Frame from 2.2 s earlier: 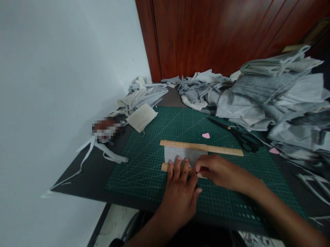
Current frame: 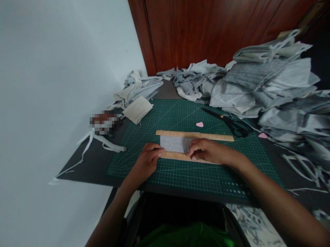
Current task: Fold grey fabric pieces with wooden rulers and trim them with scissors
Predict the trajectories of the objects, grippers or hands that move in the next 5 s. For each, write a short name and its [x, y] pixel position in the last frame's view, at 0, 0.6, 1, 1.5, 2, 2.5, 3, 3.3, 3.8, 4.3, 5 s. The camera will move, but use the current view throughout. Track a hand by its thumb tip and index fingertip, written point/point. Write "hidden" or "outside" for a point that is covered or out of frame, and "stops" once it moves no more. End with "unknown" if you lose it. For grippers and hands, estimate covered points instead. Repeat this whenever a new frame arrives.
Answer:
left hand: [157, 154]/[167, 152] [155, 154]/[166, 152] [160, 157]/[169, 152] [159, 155]/[167, 152] [168, 147]/[172, 146] [188, 148]/[188, 141] [188, 150]/[189, 139] [188, 148]/[189, 139] [191, 149]/[190, 139] stops
right hand: [192, 158]/[189, 162] [192, 159]/[188, 163] [192, 158]/[189, 162] [191, 158]/[187, 161] [193, 158]/[187, 160] [192, 157]/[186, 161] [191, 158]/[187, 161] [196, 135]/[193, 139] [203, 137]/[199, 141] [205, 137]/[200, 142] [202, 132]/[197, 134]

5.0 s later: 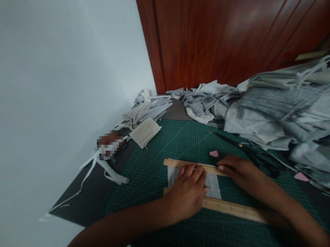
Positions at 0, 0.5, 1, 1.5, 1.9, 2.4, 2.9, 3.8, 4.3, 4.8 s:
pink tailor's chalk: [214, 154] [214, 154] [212, 151] [224, 151] [234, 157] [233, 157] [208, 160] [211, 161] [207, 162] [204, 162]
right hand: [220, 165]/[214, 166] [220, 147]/[221, 151] [212, 151]/[208, 146] [223, 152]/[226, 154] [231, 159]/[235, 160] [230, 158]/[233, 160] [211, 163]/[208, 167] [212, 160]/[210, 165] [211, 162]/[210, 167] [208, 162]/[208, 166]

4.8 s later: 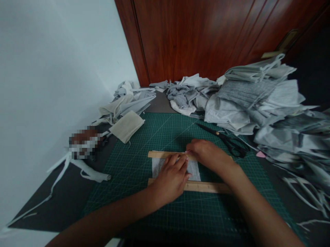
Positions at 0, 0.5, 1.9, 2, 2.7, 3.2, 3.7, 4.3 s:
pink tailor's chalk: [187, 152] [192, 151] [182, 149] [180, 150] [192, 153] [190, 153] [188, 152] hidden
right hand: [190, 151]/[190, 155] [194, 151]/[193, 156] [187, 147]/[182, 153] [183, 148]/[178, 153] [194, 151]/[191, 155] [194, 150]/[193, 154] [190, 151]/[190, 155] [202, 150]/[199, 155]

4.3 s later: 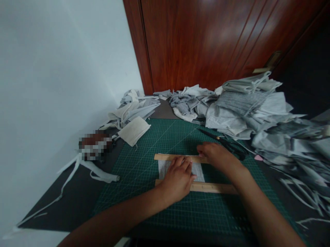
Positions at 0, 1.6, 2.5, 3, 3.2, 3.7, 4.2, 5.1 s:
pink tailor's chalk: hidden [156, 156] [159, 153] [160, 155] [160, 154] [162, 154] [159, 154] [158, 153]
left hand: [196, 176]/[194, 163] [192, 172]/[189, 168] [197, 177]/[195, 169] stops
right hand: [205, 152]/[202, 157] [159, 155]/[154, 160] [161, 152]/[158, 156] [163, 155]/[161, 159] [164, 154]/[161, 159] [165, 154]/[162, 157] [161, 154]/[159, 157] [160, 153]/[158, 157]

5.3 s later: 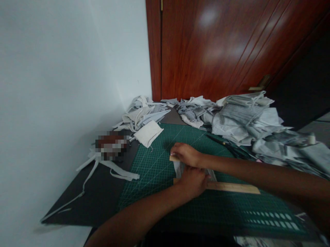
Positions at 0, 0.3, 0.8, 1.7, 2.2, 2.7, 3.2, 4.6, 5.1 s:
grey fabric piece: [194, 172] [194, 172] [194, 172] [194, 172] [194, 172] [194, 172] [193, 168] [181, 159] [181, 157]
wooden ruler: [205, 163] [205, 163] [205, 163] [205, 163] [203, 159] [202, 159] [206, 156] [205, 152] [205, 152]
wooden ruler: [216, 186] [216, 186] [216, 186] [216, 186] [216, 186] [216, 186] [216, 186] [207, 183] [211, 185]
pink tailor's chalk: [173, 154] [175, 155] [174, 154] [206, 149] [212, 149] stops
left hand: [208, 176]/[206, 170] [209, 176]/[206, 168] [209, 177]/[207, 167] [208, 176]/[205, 164] [208, 175]/[206, 164] [208, 177]/[206, 164] [208, 181]/[212, 176] [179, 166]/[187, 155] [190, 162]/[194, 165]
right hand: [175, 154]/[173, 158] [177, 155]/[175, 158] [177, 155]/[174, 158] [207, 147]/[205, 148] [214, 164]/[214, 162] [216, 161]/[214, 163] [214, 160]/[213, 161] [220, 183]/[222, 181] [242, 157]/[234, 150]

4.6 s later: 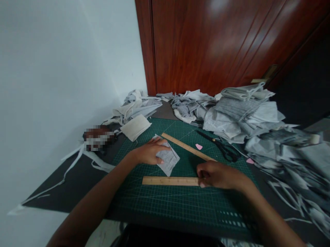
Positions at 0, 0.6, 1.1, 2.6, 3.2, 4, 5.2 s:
large black scissors: [219, 144] [220, 144] hidden [198, 214] [198, 213] [198, 213] [195, 207]
left hand: [161, 162]/[171, 151] [172, 159]/[176, 162] [173, 165]/[183, 162] [176, 174]/[182, 172] [176, 174]/[183, 173] [176, 175]/[179, 170] [176, 175]/[180, 170]
right hand: [200, 182]/[202, 180] [231, 156]/[224, 148] unknown

